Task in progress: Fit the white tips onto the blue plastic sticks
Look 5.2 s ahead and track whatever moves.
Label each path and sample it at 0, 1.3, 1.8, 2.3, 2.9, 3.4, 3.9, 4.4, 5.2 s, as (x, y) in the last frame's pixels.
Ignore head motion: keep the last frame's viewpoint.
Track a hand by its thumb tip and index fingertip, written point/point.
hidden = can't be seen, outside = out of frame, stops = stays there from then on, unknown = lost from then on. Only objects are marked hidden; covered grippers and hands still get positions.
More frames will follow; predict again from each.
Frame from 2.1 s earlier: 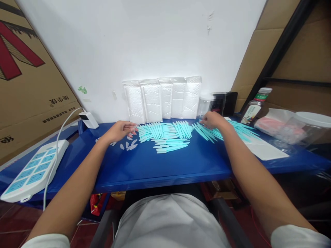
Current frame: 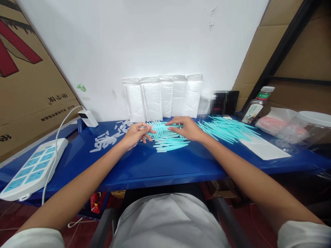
blue plastic stick: (169, 127) (172, 140) (174, 139) (174, 139) (174, 139) hidden hidden hidden hidden
blue plastic stick: hidden hidden hidden hidden (202, 125) (174, 124) (173, 125) (167, 132) (172, 139)
translucent white tip: (151, 128) (160, 140) (159, 139) hidden hidden hidden hidden hidden hidden
translucent white tip: hidden hidden (136, 144) (137, 143) (145, 128) (150, 130) (150, 131) (155, 134) (159, 139)
left hand: (153, 127)/(150, 130) (129, 142)/(127, 140) (135, 149)/(133, 145) (136, 145)/(134, 146) (146, 133)/(146, 133) (150, 131)/(149, 133) (152, 133)/(149, 135) (155, 134)/(153, 136) (128, 141)/(123, 140)
right hand: (169, 128)/(165, 126) (171, 140)/(172, 140) (186, 121)/(186, 123) (200, 133)/(206, 132) (202, 131)/(204, 129) (174, 126)/(175, 127) (173, 128)/(172, 129) (168, 133)/(168, 136) (173, 138)/(174, 139)

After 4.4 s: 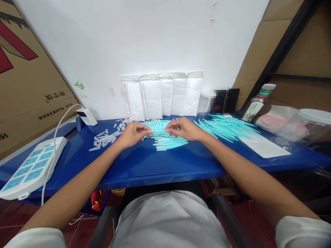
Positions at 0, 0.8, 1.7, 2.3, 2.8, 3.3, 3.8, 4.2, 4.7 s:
blue plastic stick: (167, 131) (172, 138) (172, 137) hidden hidden hidden hidden hidden hidden
blue plastic stick: hidden hidden (206, 126) (179, 121) (173, 118) (174, 118) (168, 125) (172, 136) (172, 137)
translucent white tip: (154, 132) (159, 138) hidden hidden hidden hidden hidden hidden hidden
translucent white tip: hidden hidden (133, 131) (145, 125) (149, 126) (150, 126) (152, 129) (157, 137) (158, 138)
left hand: (154, 133)/(152, 135) (127, 140)/(122, 139) (137, 137)/(133, 137) (146, 126)/(145, 126) (149, 126)/(147, 127) (149, 126)/(147, 128) (152, 129)/(151, 130) (156, 136)/(154, 136) (131, 140)/(129, 136)
right hand: (167, 132)/(167, 135) (172, 137)/(173, 138) (206, 132)/(211, 131) (177, 121)/(179, 122) (173, 120)/(175, 118) (174, 120)/(175, 117) (166, 128)/(167, 126) (172, 138)/(175, 137) (187, 121)/(189, 122)

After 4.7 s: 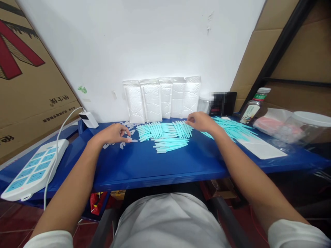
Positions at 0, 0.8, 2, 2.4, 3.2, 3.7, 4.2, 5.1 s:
blue plastic stick: hidden (201, 120) (166, 134) (171, 140) (172, 140) hidden hidden hidden
blue plastic stick: hidden hidden hidden hidden hidden (201, 126) (200, 125) (173, 126)
translucent white tip: (133, 141) (138, 128) (156, 135) (159, 140) hidden hidden hidden hidden
translucent white tip: hidden hidden hidden hidden (132, 135) (140, 127) (142, 126) (149, 127)
left hand: (132, 142)/(129, 138) (141, 131)/(139, 131) (157, 137)/(156, 135) (135, 133)/(131, 133) (134, 139)/(132, 138) (142, 130)/(142, 128) (143, 129)/(142, 128) (148, 131)/(149, 128)
right hand: (186, 124)/(188, 124) (200, 124)/(204, 125) (165, 133)/(163, 135) (169, 138)/(170, 140) (200, 132)/(203, 130) (201, 132)/(204, 132) (200, 129)/(202, 128) (170, 127)/(172, 129)

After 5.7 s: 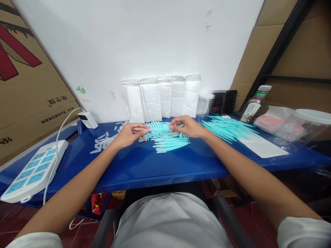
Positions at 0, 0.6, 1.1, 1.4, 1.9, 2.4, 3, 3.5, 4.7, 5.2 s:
blue plastic stick: (170, 127) (173, 138) (172, 139) hidden hidden hidden hidden hidden hidden hidden
blue plastic stick: hidden hidden hidden hidden (204, 128) (185, 108) (173, 124) (167, 131) hidden hidden
blue plastic stick: hidden hidden hidden hidden hidden hidden hidden hidden (208, 126) (203, 115)
translucent white tip: (150, 129) (160, 139) hidden hidden hidden hidden hidden hidden hidden hidden
translucent white tip: hidden hidden hidden (130, 136) (136, 126) (142, 126) (146, 128) (150, 131) hidden hidden
translucent white tip: hidden hidden hidden hidden hidden hidden hidden hidden (130, 133) (141, 127)
left hand: (149, 132)/(150, 130) (138, 127)/(136, 127) (132, 140)/(130, 136) (133, 141)/(129, 139) (138, 127)/(137, 127) (143, 127)/(140, 127) (147, 130)/(145, 129) (151, 132)/(147, 130) (131, 136)/(129, 136) (141, 129)/(141, 127)
right hand: (169, 129)/(171, 130) (173, 134)/(173, 136) (184, 124)/(184, 125) (203, 128)/(208, 129) (205, 135)/(209, 135) (191, 112)/(191, 112) (174, 126)/(173, 126) (170, 132)/(169, 132) (210, 130)/(212, 126) (204, 118)/(209, 120)

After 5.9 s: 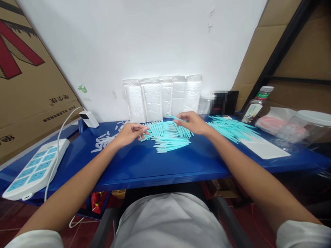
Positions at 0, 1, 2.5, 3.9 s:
blue plastic stick: (177, 118) (174, 124) (183, 119) (169, 128)
translucent white tip: (148, 128) (151, 129) (137, 130) (153, 128)
left hand: (148, 129)/(149, 132) (153, 131)/(150, 134) (137, 132)/(135, 131) (151, 128)/(149, 128)
right hand: (175, 121)/(177, 126) (171, 127)/(174, 130) (181, 122)/(186, 125) (168, 129)/(167, 130)

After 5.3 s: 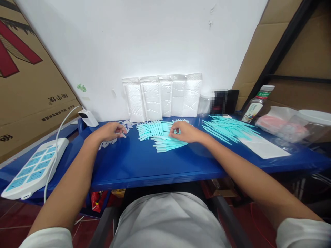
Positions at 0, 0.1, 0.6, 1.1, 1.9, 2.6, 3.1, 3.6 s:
blue plastic stick: hidden hidden (209, 130) (201, 126) (169, 126) (169, 126) (167, 134) (172, 138)
translucent white tip: hidden hidden (127, 130) (137, 123) (150, 128) (152, 128) (157, 134) (159, 139)
left hand: (125, 136)/(126, 134) (125, 138)/(126, 136) (127, 136)/(126, 135) (137, 123)/(137, 123) (150, 129)/(149, 129) (151, 130)/(150, 130) (155, 134)/(155, 134) (146, 126)/(146, 126)
right hand: (171, 135)/(171, 136) (175, 129)/(175, 131) (208, 131)/(213, 131) (196, 124)/(198, 125) (169, 128)/(166, 129) (169, 128)/(167, 129) (165, 134)/(162, 135) (173, 127)/(172, 129)

